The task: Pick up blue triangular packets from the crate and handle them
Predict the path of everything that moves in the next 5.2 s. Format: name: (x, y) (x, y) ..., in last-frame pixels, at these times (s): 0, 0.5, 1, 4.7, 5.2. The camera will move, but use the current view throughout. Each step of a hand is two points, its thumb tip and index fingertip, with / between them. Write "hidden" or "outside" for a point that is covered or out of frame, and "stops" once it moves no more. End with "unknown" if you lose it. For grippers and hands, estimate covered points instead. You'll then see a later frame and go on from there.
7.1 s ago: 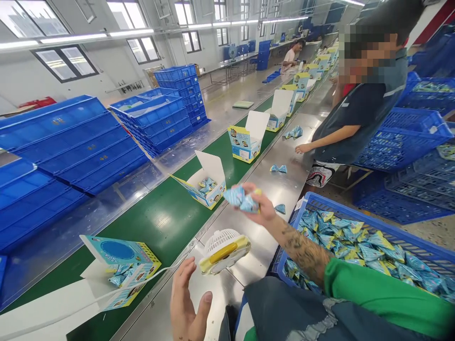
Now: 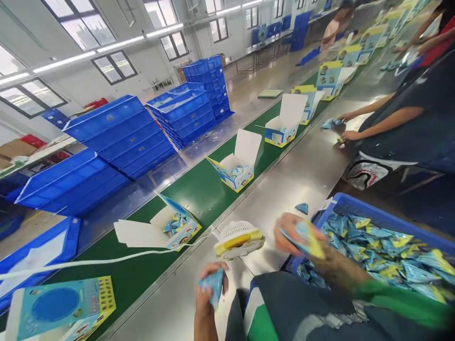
bunch of blue triangular packets: (213, 284) (209, 336) (213, 294) hidden hidden
bunch of blue triangular packets: hidden (300, 271) (247, 238) hidden hidden
left hand: (209, 301)/(217, 278) (204, 333)/(219, 300) (211, 283)/(211, 272) (212, 286)/(218, 253) (244, 233)/(252, 230)

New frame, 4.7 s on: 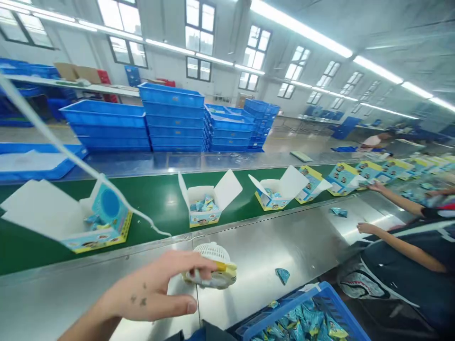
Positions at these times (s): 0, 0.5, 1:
left hand: (178, 271)/(195, 249) (224, 250)/(230, 254) (217, 272)/(218, 272)

